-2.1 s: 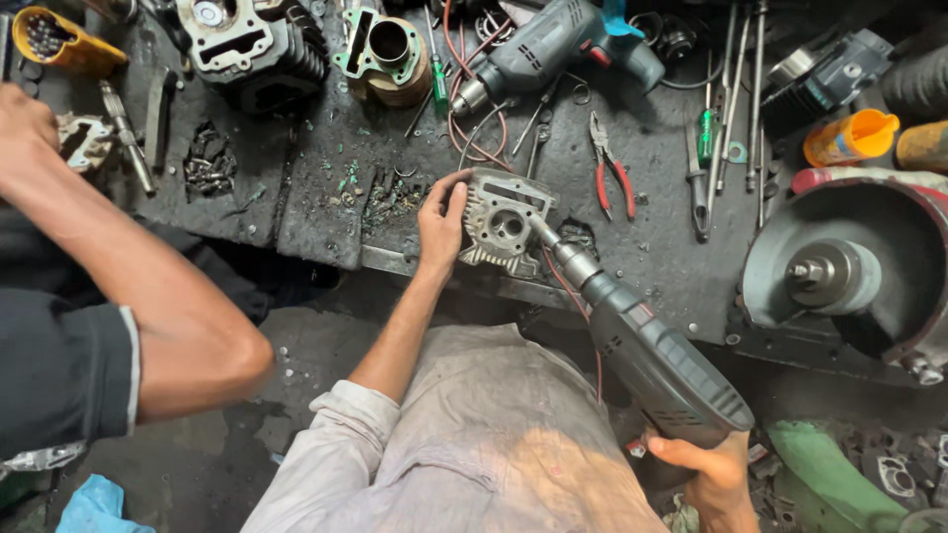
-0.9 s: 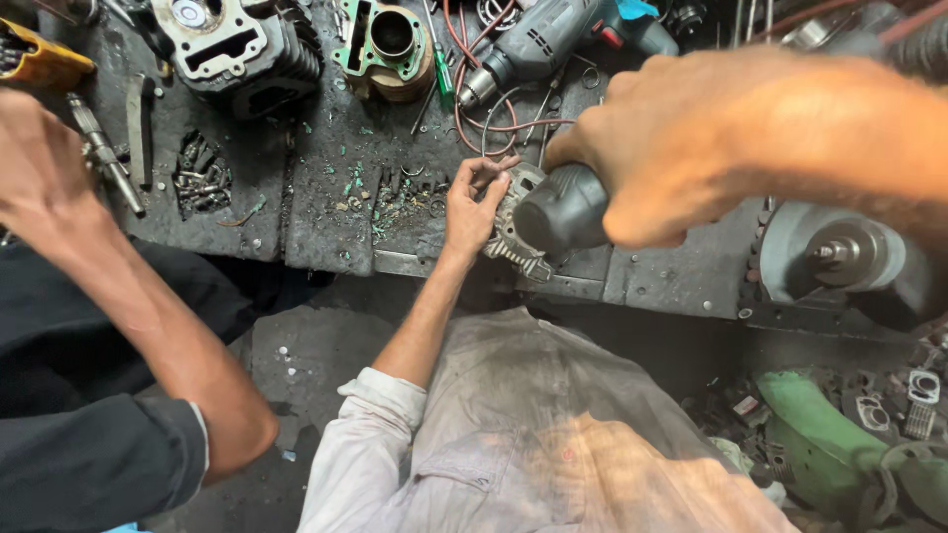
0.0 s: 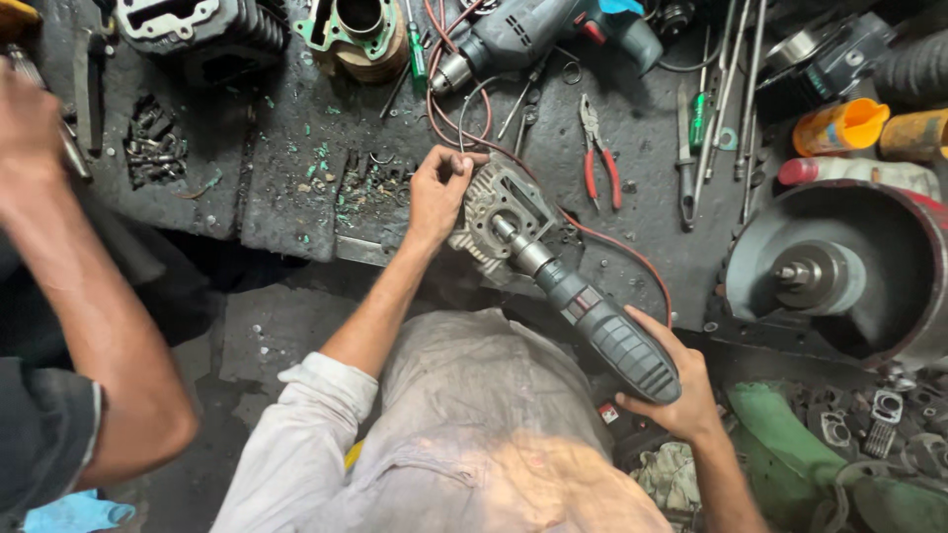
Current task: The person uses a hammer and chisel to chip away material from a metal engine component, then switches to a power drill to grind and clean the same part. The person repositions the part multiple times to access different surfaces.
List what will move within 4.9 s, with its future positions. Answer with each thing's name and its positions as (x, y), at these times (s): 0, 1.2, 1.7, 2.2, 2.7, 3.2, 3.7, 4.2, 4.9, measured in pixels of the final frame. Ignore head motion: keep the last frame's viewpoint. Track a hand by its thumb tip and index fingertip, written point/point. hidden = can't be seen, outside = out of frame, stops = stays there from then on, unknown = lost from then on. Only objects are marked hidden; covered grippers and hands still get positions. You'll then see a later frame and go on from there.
dark gray corded power drill with grinding bit: (600, 323) (566, 348) (566, 353) (577, 346) (621, 288) (618, 215) (612, 302) (595, 369) (626, 361)
small finned aluminum cylinder head: (501, 218) (499, 220) (499, 219) (505, 220) (510, 223) (514, 219) (517, 233) (509, 229) (494, 225)
left hand: (476, 161)/(466, 171) (482, 161)/(486, 165) (477, 157)/(485, 158) (486, 149)/(498, 137) (497, 151)/(512, 148) (492, 161)/(513, 151) (485, 182)/(509, 174) (483, 167)/(496, 161) (454, 186)/(445, 170)
right hand: (617, 400)/(629, 310) (606, 408)/(605, 343) (590, 412)/(603, 356) (617, 411)/(604, 338) (689, 375)/(651, 257) (708, 300)/(654, 196) (696, 378)/(641, 264) (618, 437)/(639, 356) (635, 448)/(659, 362)

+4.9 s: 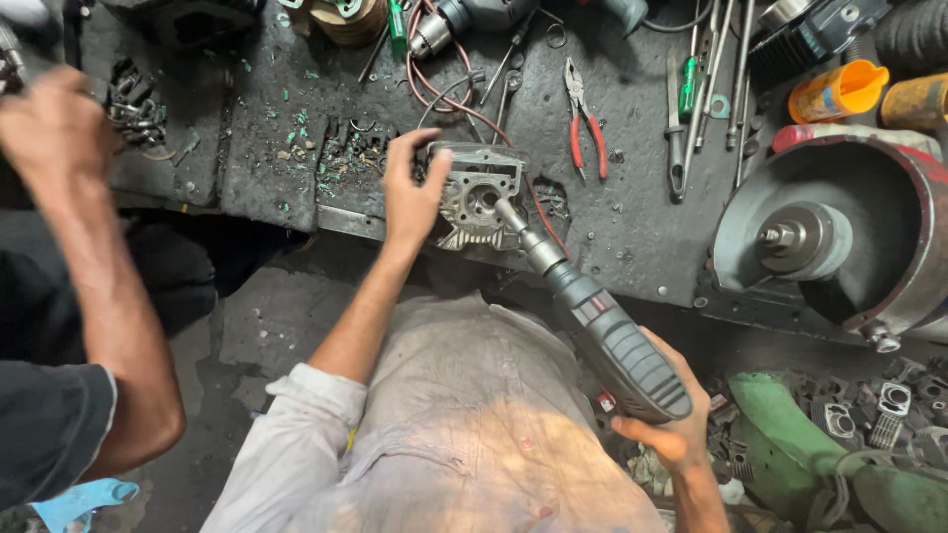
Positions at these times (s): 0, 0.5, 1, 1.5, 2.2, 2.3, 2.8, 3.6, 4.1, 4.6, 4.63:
dark gray corded power drill with grinding bit: (610, 335) (581, 314) (584, 133) (501, 150) (559, 346) (557, 349) (631, 358) (616, 318) (628, 332) (616, 326) (615, 326)
small finned aluminum cylinder head: (478, 197) (491, 206) (493, 204) (490, 162) (500, 211) (498, 209) (446, 195) (473, 194) (496, 203) (477, 205) (476, 204)
left hand: (437, 156)/(429, 140) (464, 167)/(472, 148) (476, 165)/(480, 152) (473, 171)/(473, 151) (479, 173)/(479, 157) (477, 172)/(477, 154) (399, 209)/(383, 190) (500, 257)/(435, 182) (489, 260)/(450, 216) (477, 266)/(420, 193) (478, 266)/(420, 185)
right hand: (618, 421)/(644, 335) (610, 385)/(608, 283) (692, 158)/(599, 89) (471, 295)/(420, 241) (574, 427)/(578, 318) (575, 428)/(578, 326) (624, 434)/(652, 356) (626, 398)/(646, 315) (645, 417)/(653, 328) (637, 410)/(640, 313) (636, 408)/(640, 309)

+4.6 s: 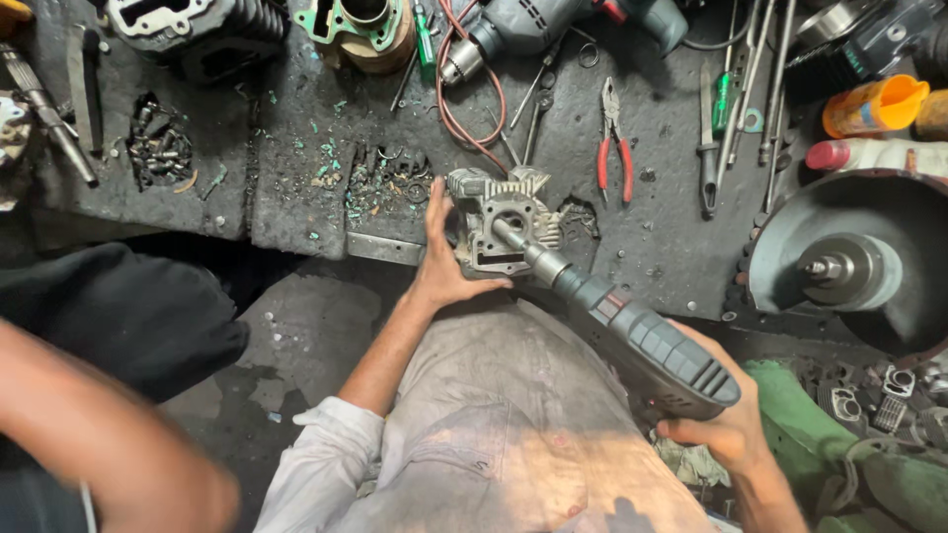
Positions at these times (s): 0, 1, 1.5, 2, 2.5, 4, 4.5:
dark gray corded power drill with grinding bit: (649, 346) (547, 157) (744, 303) (660, 309) (664, 142) (666, 352) (624, 319)
small finned aluminum cylinder head: (504, 224) (529, 240) (522, 226) (523, 225) (529, 222) (523, 223) (483, 208)
left hand: (506, 284)/(448, 207) (513, 280)/(478, 189) (498, 283)/(481, 198) (516, 286)/(484, 193) (518, 277)/(498, 195) (519, 184)/(496, 176) (483, 116)/(464, 127)
right hand: (674, 430)/(674, 330) (648, 176)/(602, 153) (792, 395)/(758, 260) (719, 400)/(706, 325) (767, 187)/(719, 157) (664, 426)/(699, 355) (646, 400)/(667, 319)

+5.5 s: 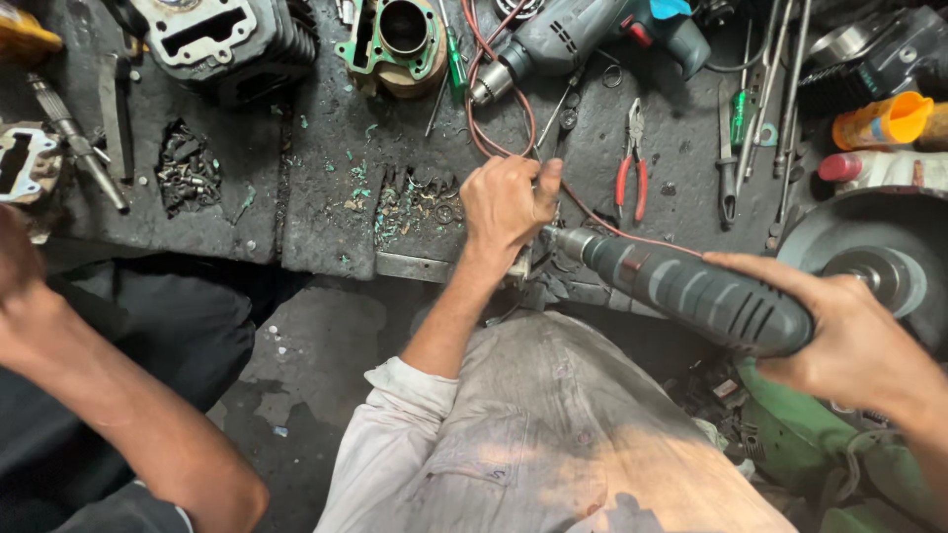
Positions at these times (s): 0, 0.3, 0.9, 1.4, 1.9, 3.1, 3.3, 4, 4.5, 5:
dark gray corded power drill with grinding bit: (684, 292) (695, 295) (657, 338) (692, 325) (633, 325) (582, 320) (578, 320) (565, 339) (556, 360) (585, 332)
small finned aluminum cylinder head: (527, 237) (527, 232) (497, 217) (443, 206) (453, 209) (435, 204) (436, 204) (434, 200) (441, 194) (447, 195)
left hand: (559, 162)/(534, 182) (553, 157)/(527, 183) (497, 115)/(492, 150) (487, 276)/(416, 184) (445, 269)/(439, 177) (409, 161)/(406, 172) (411, 161)/(411, 163) (414, 155)/(408, 156) (412, 147)/(410, 159) (423, 144)/(420, 145)
right hand: (756, 361)/(716, 264) (743, 370)/(718, 270) (671, 407)/(679, 334) (702, 407)/(717, 339) (673, 393)/(663, 316) (610, 367)/(623, 312) (602, 365)/(616, 312) (587, 379)/(601, 326) (593, 417)/(585, 344) (647, 397)/(610, 313)

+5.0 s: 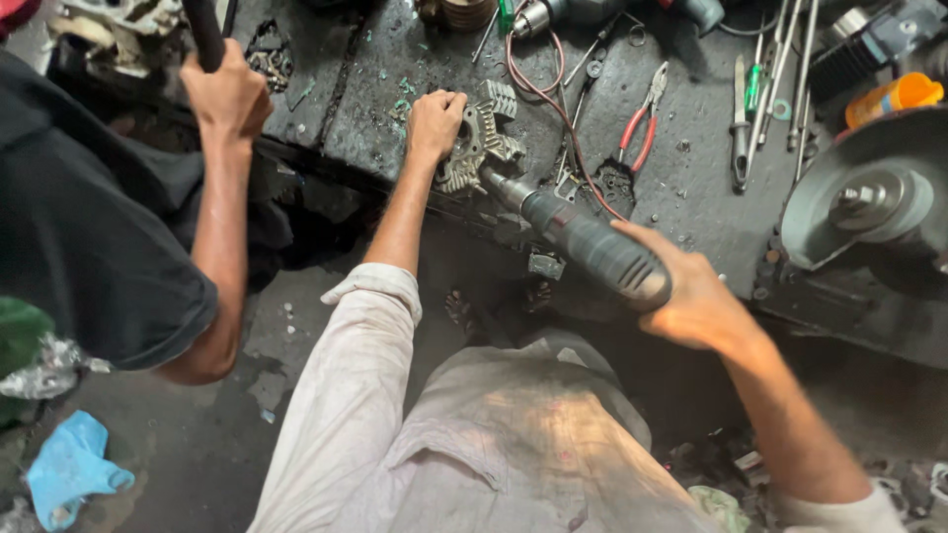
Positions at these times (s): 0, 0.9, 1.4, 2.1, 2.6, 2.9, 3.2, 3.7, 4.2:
dark gray corded power drill with grinding bit: (590, 246) (606, 242) (598, 251) (600, 251) (601, 253) (590, 259) (595, 245) (565, 213) (595, 218)
right hand: (647, 318)/(616, 225) (657, 313)/(622, 265) (634, 327)/(606, 281) (623, 327)/(613, 266) (618, 331)/(604, 291) (610, 332)/(605, 277) (621, 306)/(621, 234) (643, 255)/(579, 172) (662, 270)/(628, 186)

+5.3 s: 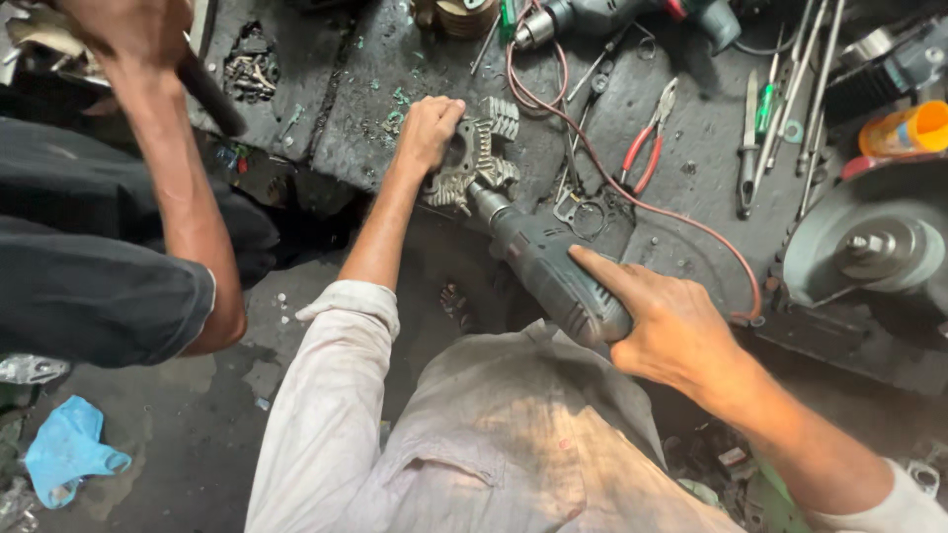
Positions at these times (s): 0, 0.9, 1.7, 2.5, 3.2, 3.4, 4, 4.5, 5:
dark gray corded power drill with grinding bit: (554, 272) (540, 299) (522, 307) (562, 272) (537, 267) (558, 281) (540, 283) (540, 289) (547, 236)
left hand: (462, 101)/(455, 116) (456, 91)/(450, 109) (456, 86)/(450, 101) (469, 86)/(468, 91) (470, 86)/(467, 92) (471, 86)/(467, 95) (461, 92)/(455, 103) (461, 88)/(456, 103) (466, 84)/(462, 98)
right hand: (611, 332)/(573, 244) (561, 357)/(573, 292) (526, 350)/(553, 306) (607, 328)/(585, 246) (602, 322)/(539, 226) (592, 334)/(579, 260) (542, 315)/(567, 276) (584, 347)/(564, 267) (614, 282)/(550, 188)

